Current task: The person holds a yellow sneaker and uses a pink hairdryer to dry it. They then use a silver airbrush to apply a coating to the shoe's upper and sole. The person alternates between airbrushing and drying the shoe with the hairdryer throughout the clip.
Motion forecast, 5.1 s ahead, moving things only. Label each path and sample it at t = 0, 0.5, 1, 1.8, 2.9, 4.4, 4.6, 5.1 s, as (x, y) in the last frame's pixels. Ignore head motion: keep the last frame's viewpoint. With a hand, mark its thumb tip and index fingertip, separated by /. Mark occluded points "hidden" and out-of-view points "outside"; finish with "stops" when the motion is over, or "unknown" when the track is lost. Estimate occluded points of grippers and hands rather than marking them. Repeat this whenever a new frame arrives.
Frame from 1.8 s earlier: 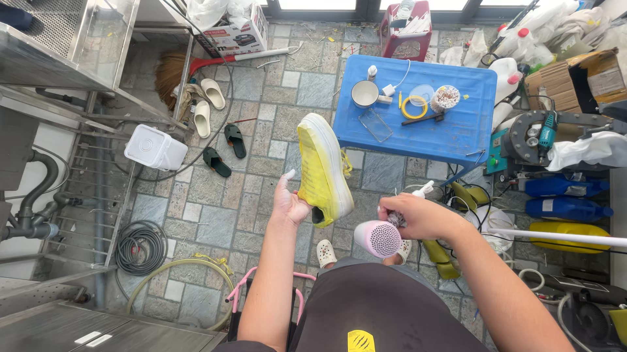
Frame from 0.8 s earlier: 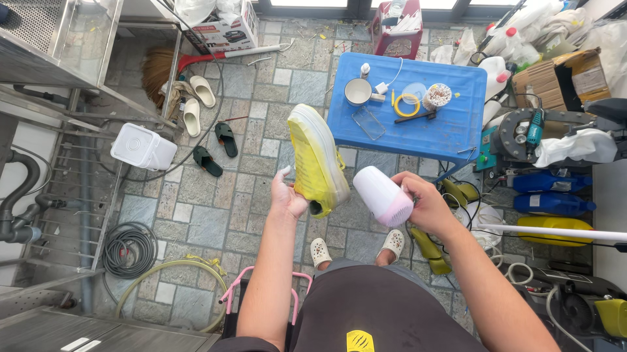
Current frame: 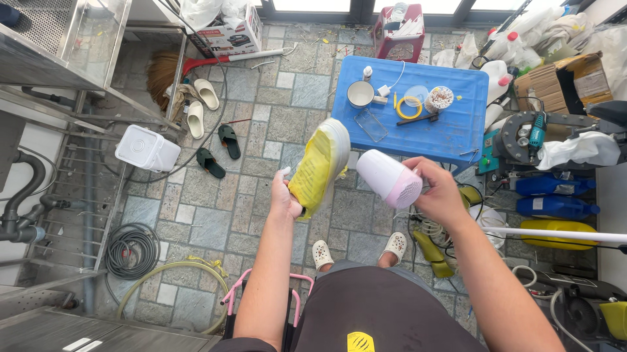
yellow sneaker with white sole: (319, 168) (314, 180) (318, 176) (324, 183) (331, 190) (329, 183) (326, 189) (319, 186)
pink hairdryer: (391, 179) (407, 184) (395, 158) (382, 177) (406, 159) (392, 152) (380, 159) (370, 218)
left hand: (287, 166)/(297, 172) (303, 170)/(287, 170) (315, 192)/(296, 176) (318, 199)/(301, 184) (322, 204)/(306, 187) (321, 188)/(299, 177) (320, 194)/(301, 182) (312, 187)/(292, 178)
right hand: (399, 191)/(407, 181) (427, 193)/(426, 172) (404, 175)/(408, 162) (399, 195)/(398, 178) (411, 181)/(415, 165) (399, 172)/(409, 134) (392, 175)/(396, 138) (389, 236)/(369, 198)

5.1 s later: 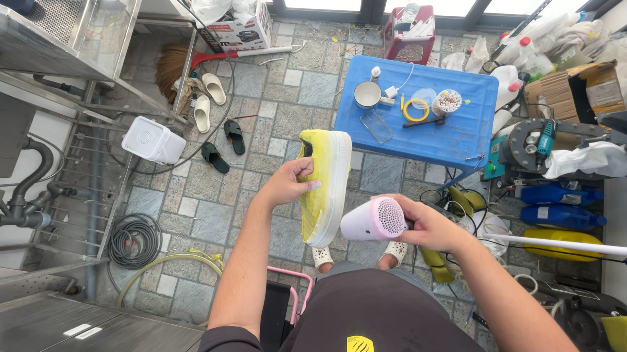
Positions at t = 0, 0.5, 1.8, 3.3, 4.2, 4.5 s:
yellow sneaker with white sole: (324, 186) (338, 198) (335, 202) (328, 194) (340, 183) (338, 184)
pink hairdryer: (374, 220) (403, 166) (389, 241) (394, 189) (432, 188) (431, 195)
left hand: (317, 186)/(298, 176) (332, 201)/(313, 190) (331, 183)/(315, 196) (307, 178)/(306, 191) (300, 177)/(306, 169) (293, 179)/(301, 172)
right hand: (392, 239)/(373, 200) (415, 189)/(419, 150) (401, 255)/(379, 221) (403, 204)/(390, 169) (438, 202)/(432, 169) (436, 205)/(431, 173)

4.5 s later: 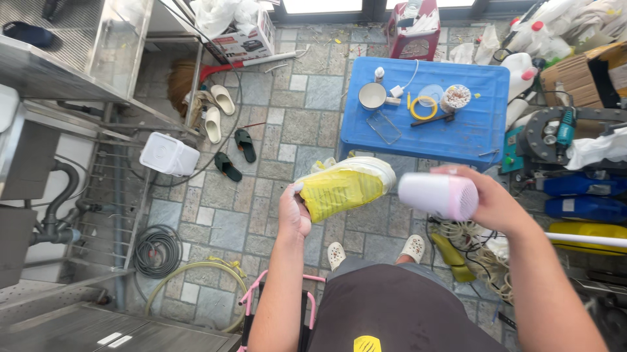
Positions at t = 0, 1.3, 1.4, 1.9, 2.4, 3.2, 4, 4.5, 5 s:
yellow sneaker with white sole: (344, 188) (301, 181) (291, 186) (322, 193) (314, 200) (340, 189) (379, 175) (410, 146) (447, 197)
pink hairdryer: (438, 196) (421, 194) (418, 191) (386, 151) (375, 169) (452, 165) (489, 116) (521, 100) (521, 100)
left hand: (299, 185)/(306, 177) (243, 166)/(254, 186) (254, 165)/(261, 187) (328, 225)/(309, 225) (310, 191)/(305, 204) (298, 171)/(304, 183) (338, 175)/(347, 179) (383, 147)/(385, 146) (427, 184)/(429, 180)
right hand: (443, 206)/(436, 174) (429, 220)/(411, 179) (429, 216)/(409, 177) (404, 172)/(388, 151) (391, 189)/(375, 149) (454, 195)/(464, 189) (470, 138)/(480, 133) (480, 163)/(484, 152) outside

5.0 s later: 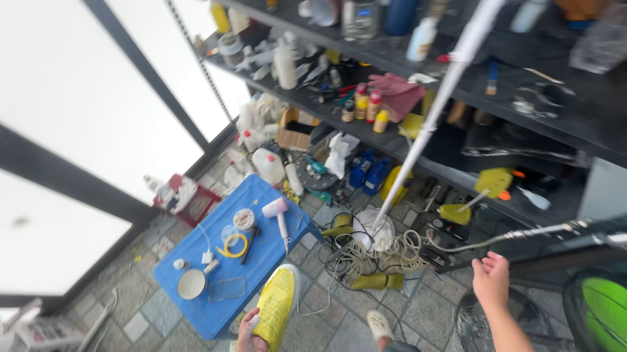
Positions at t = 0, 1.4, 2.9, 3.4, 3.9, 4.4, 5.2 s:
yellow sneaker with white sole: (277, 306) (279, 285) outside outside outside outside outside
silver airbrush with cup: (558, 229) outside outside outside outside outside outside
left hand: (251, 313)/(256, 303) (253, 305)/(261, 293) outside outside outside outside outside
right hand: (473, 257)/(491, 250) (566, 320)/(572, 317) outside outside outside outside outside

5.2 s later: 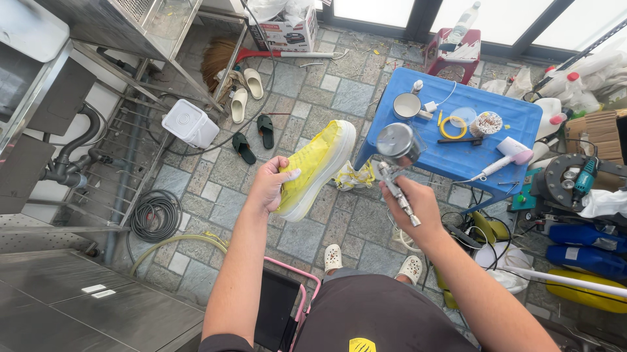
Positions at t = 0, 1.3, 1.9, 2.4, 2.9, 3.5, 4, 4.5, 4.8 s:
yellow sneaker with white sole: (315, 169) (303, 151) (301, 152) (298, 151) (295, 153) (291, 160) (297, 163) (288, 174) (288, 171)
silver airbrush with cup: (395, 172) (358, 202) (358, 198) (354, 206) (350, 206) (359, 195) (364, 208) (400, 165) (382, 194)
left hand: (297, 171)/(285, 167) (291, 148)/(279, 148) (290, 149)/(278, 149) (286, 148)/(273, 151) (282, 150)/(270, 152) (277, 162)/(263, 167) (279, 164)/(263, 177) (281, 183)/(264, 168) (281, 181)/(266, 160)
right hand: (382, 187)/(390, 192) (358, 225)/(367, 223) (356, 219)/(365, 223) (351, 225)/(362, 227) (348, 228)/(359, 233) (355, 214)/(365, 217) (360, 230)/(373, 236) (389, 185)/(402, 186) (380, 217)/(393, 225)

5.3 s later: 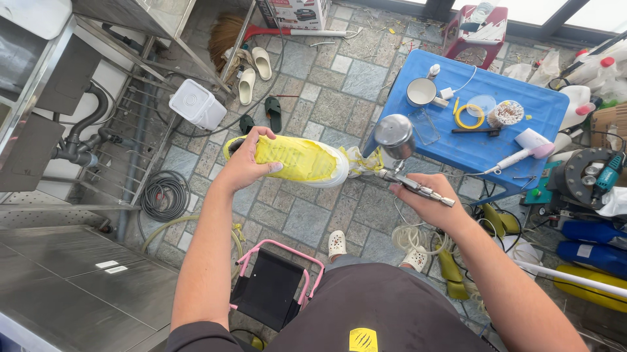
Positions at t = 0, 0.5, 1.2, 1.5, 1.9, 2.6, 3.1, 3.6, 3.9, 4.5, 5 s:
yellow sneaker with white sole: (290, 160) (291, 155) (270, 142) (270, 157) (298, 164) (302, 141) (303, 143) (300, 142) (302, 144) (309, 155) (317, 166)
silver airbrush with cup: (401, 166) (383, 192) (399, 178) (392, 191) (389, 173) (374, 199) (380, 179) (368, 210) (376, 189) (375, 204) (382, 189)
left hand: (281, 168)/(273, 138) (281, 147)/(277, 127) (278, 154)/(263, 126) (268, 156)/(264, 136) (298, 148)/(282, 150) (296, 129)/(293, 125) (297, 132)/(294, 131) (293, 129)/(290, 127) (295, 136)/(292, 134) (303, 150)/(299, 139) (307, 164)/(305, 151)
right hand: (392, 188)/(401, 196) (380, 214)/(393, 222) (386, 199)/(396, 202) (382, 211)/(392, 211) (382, 194)/(394, 197) (377, 222)/(384, 223) (377, 200)/(387, 198) (375, 234)/(380, 232) (379, 212)/(385, 210) (379, 228)/(387, 227) (383, 211)/(389, 214)

